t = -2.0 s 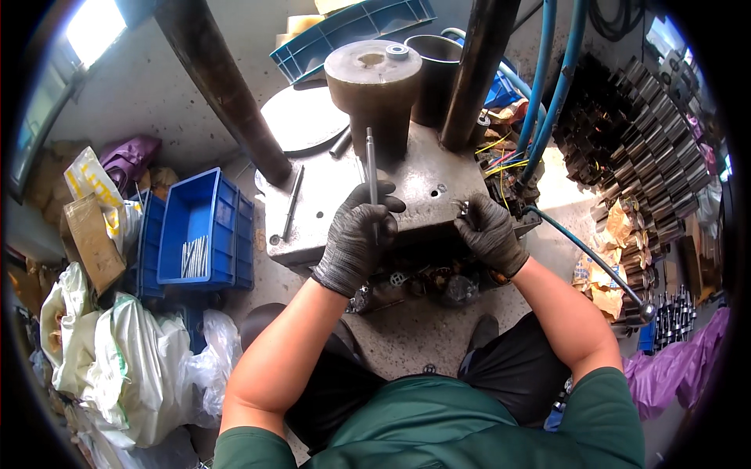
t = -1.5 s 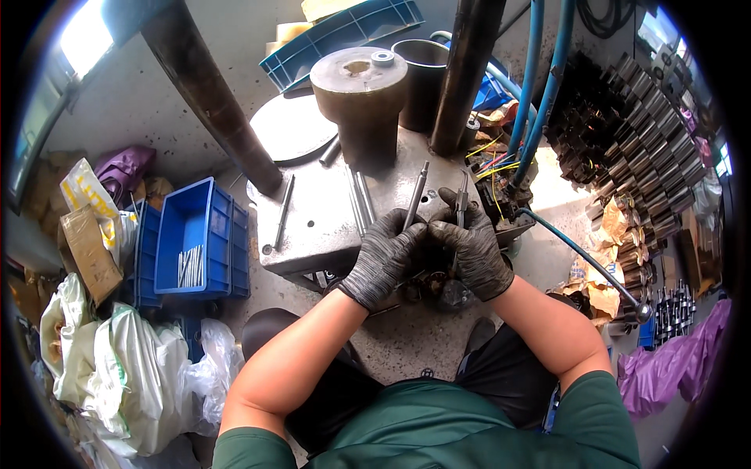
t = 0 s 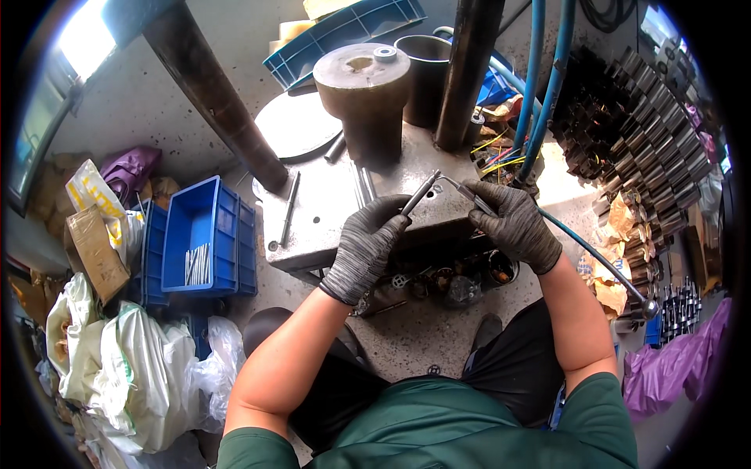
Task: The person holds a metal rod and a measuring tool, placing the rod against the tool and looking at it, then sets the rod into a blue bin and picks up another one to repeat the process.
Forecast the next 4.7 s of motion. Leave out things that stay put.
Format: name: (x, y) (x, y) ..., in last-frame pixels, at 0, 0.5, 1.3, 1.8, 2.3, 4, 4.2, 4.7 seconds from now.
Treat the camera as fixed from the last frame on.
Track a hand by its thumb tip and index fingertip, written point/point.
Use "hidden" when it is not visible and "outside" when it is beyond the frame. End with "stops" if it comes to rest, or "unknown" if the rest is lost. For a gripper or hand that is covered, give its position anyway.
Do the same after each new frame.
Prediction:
metal circlip pliers: (469, 195) (455, 237) (447, 237) (460, 206) (437, 191) (467, 189) (458, 193) (453, 207)
steel rod: (415, 199) (429, 222) (411, 228) (336, 184) (305, 184) (301, 207) stops
steel rod: hidden hidden hidden hidden hidden (337, 178) (396, 199) (418, 207)
left hand: (405, 217)/(409, 202) (415, 226)/(423, 217) (400, 216)/(417, 223) (346, 206)/(353, 199) (307, 206)/(307, 194) (347, 193)/(348, 185) (400, 213)/(404, 199) (417, 229)/(421, 218)
right hand: (474, 213)/(468, 187) (468, 253)/(451, 228) (456, 254)/(437, 225) (469, 220)/(461, 205) (447, 196)/(447, 188) (444, 200)/(451, 191) (435, 210)/(438, 200) (435, 222)/(432, 215)

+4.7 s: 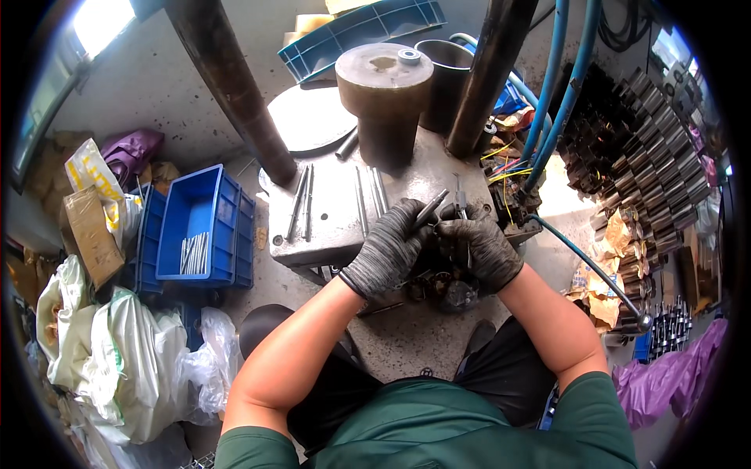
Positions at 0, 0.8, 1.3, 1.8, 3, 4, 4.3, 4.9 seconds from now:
metal circlip pliers: (462, 213) (454, 209) (453, 207) (450, 214) (442, 211) (452, 201) (457, 220) (450, 234)
steel rod: (427, 211) (420, 210) (418, 209) (423, 213) (369, 205) (399, 199) (410, 215) (432, 214)
left hand: (425, 232)/(429, 221) (422, 235)/(430, 226) (420, 234)/(420, 227) (419, 233)/(420, 227) (387, 201)/(393, 202) (391, 211)/(397, 205) (407, 228)/(407, 208) (406, 230)/(422, 210)
right hand: (443, 227)/(441, 220) (438, 230)/(433, 195) (435, 231)/(429, 202) (433, 229)/(431, 207) (462, 226)/(446, 188) (459, 216)/(450, 191) (464, 233)/(453, 206) (463, 255)/(445, 228)

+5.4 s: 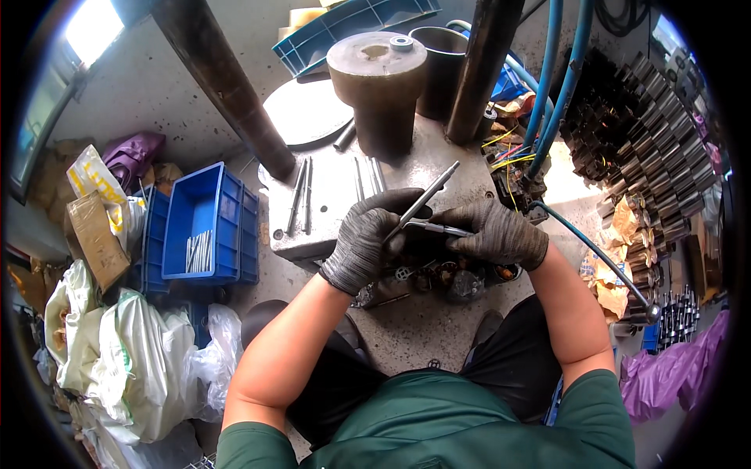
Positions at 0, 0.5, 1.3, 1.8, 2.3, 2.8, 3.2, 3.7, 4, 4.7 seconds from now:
metal circlip pliers: (444, 229) (452, 215) (453, 199) (476, 203) (469, 204) (444, 214) (440, 212) (473, 188) (477, 198) (453, 230)
steel rod: (421, 202) (389, 184) (359, 177) (387, 180) (417, 184) (375, 176) (381, 177) (414, 185) (413, 196) (424, 210)
left hand: (396, 220)/(418, 196) (363, 194)/(395, 173) (373, 191)/(375, 178) (397, 208)/(403, 190) (430, 204)/(431, 208) (396, 194)/(398, 199) (403, 198)/(401, 201) (403, 204)/(408, 187) (404, 213)/(407, 192) (416, 212)/(421, 212)
right hand: (455, 246)/(434, 218) (455, 239)/(441, 219) (470, 211)/(459, 183) (469, 215)/(474, 207) (453, 214)/(447, 195) (466, 228)/(446, 192) (466, 225)/(447, 193) (476, 205)/(471, 177) (477, 218)/(467, 190) (461, 247)/(444, 220)

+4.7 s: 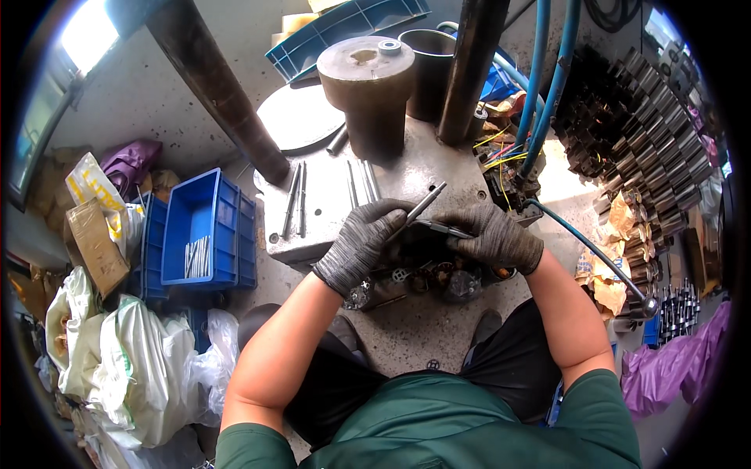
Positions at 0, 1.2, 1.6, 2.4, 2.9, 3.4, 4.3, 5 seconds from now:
metal circlip pliers: (446, 230) (442, 197) (438, 205) (475, 192) (468, 193) (444, 194) (427, 208) (462, 183)
steel rod: (417, 211) (322, 162) (316, 174) (313, 195) stops
steel rod: (352, 186) (352, 186) (352, 186) (311, 185) (393, 178) (365, 170) (361, 170) (403, 181)
left hand: (408, 213)/(413, 213) (311, 187)/(312, 164) (325, 199)/(322, 191) (343, 192)/(340, 180) (410, 200)/(412, 197) (401, 197)/(399, 201) (390, 198)/(386, 201) (389, 208)/(394, 204)
right hand: (454, 246)/(436, 220) (456, 206)/(450, 187) (443, 211)/(443, 195) (456, 212)/(453, 181) (445, 204)/(450, 172) (450, 229)/(437, 184) (453, 218)/(429, 190) (464, 200)/(457, 172)

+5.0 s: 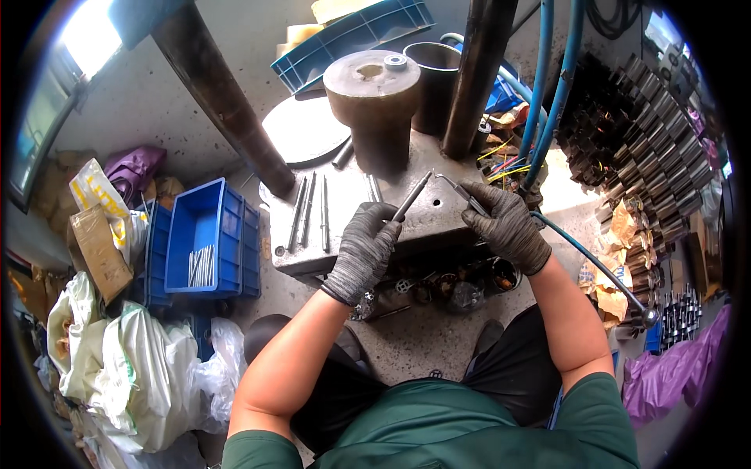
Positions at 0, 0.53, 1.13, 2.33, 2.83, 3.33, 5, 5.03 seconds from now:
metal circlip pliers: (467, 197) (476, 214) (456, 235) (429, 247) (429, 283) (366, 313) (394, 294) (400, 287)
steel rod: (411, 199) (413, 218) (422, 223) (416, 214) (348, 181) (345, 179) (307, 187) (307, 184)
left hand: (395, 222)/(399, 218) (399, 236)/(398, 221) (394, 231)/(408, 221) (384, 236)/(406, 219) (348, 201)/(357, 172) (332, 186)/(355, 166) (313, 192)/(320, 176) (315, 192)/(323, 176)
right hand: (469, 214)/(462, 186) (481, 233)/(468, 207) (464, 253)/(447, 229) (437, 265)/(420, 234) (434, 301)/(426, 286) (368, 308)/(359, 294) (375, 307)/(374, 294) (381, 300)/(380, 287)

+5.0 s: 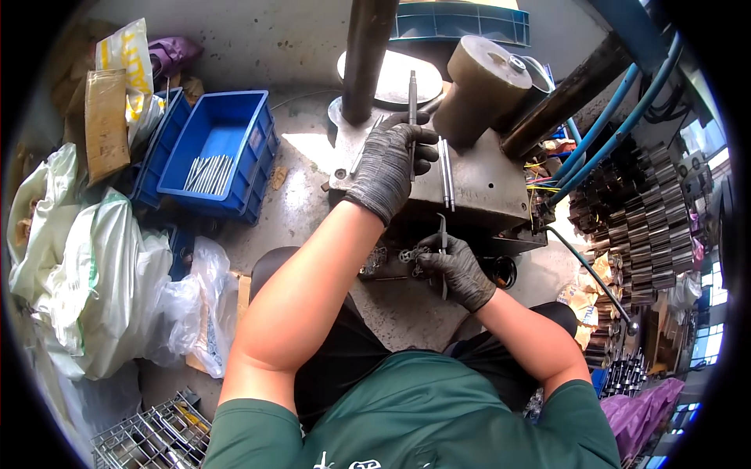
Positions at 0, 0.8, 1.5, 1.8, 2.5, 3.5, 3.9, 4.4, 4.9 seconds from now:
metal circlip pliers: (444, 249) (527, 188) (547, 205) (528, 204) (509, 195) (513, 190) (524, 199) (511, 217) (509, 217)
steel rod: (413, 120) (487, 161) (489, 178) (483, 164) (463, 150) (477, 153) (486, 173) (492, 194) (481, 199)
left hand: (424, 130)/(427, 121) (476, 175)/(478, 168) (476, 185)/(475, 178) (471, 177)/(471, 170) (478, 168)/(475, 168) (483, 170)/(482, 166) (477, 182)/(483, 168) (488, 194)/(487, 193) (483, 196)/(487, 200)
right hand: (423, 255)/(422, 243) (517, 179)/(516, 174) (551, 195)/(538, 190) (530, 204)/(518, 198) (521, 221)/(519, 183) (521, 211)/(518, 181) (524, 213)/(520, 188) (516, 236)/(507, 205) (514, 238)/(506, 206)

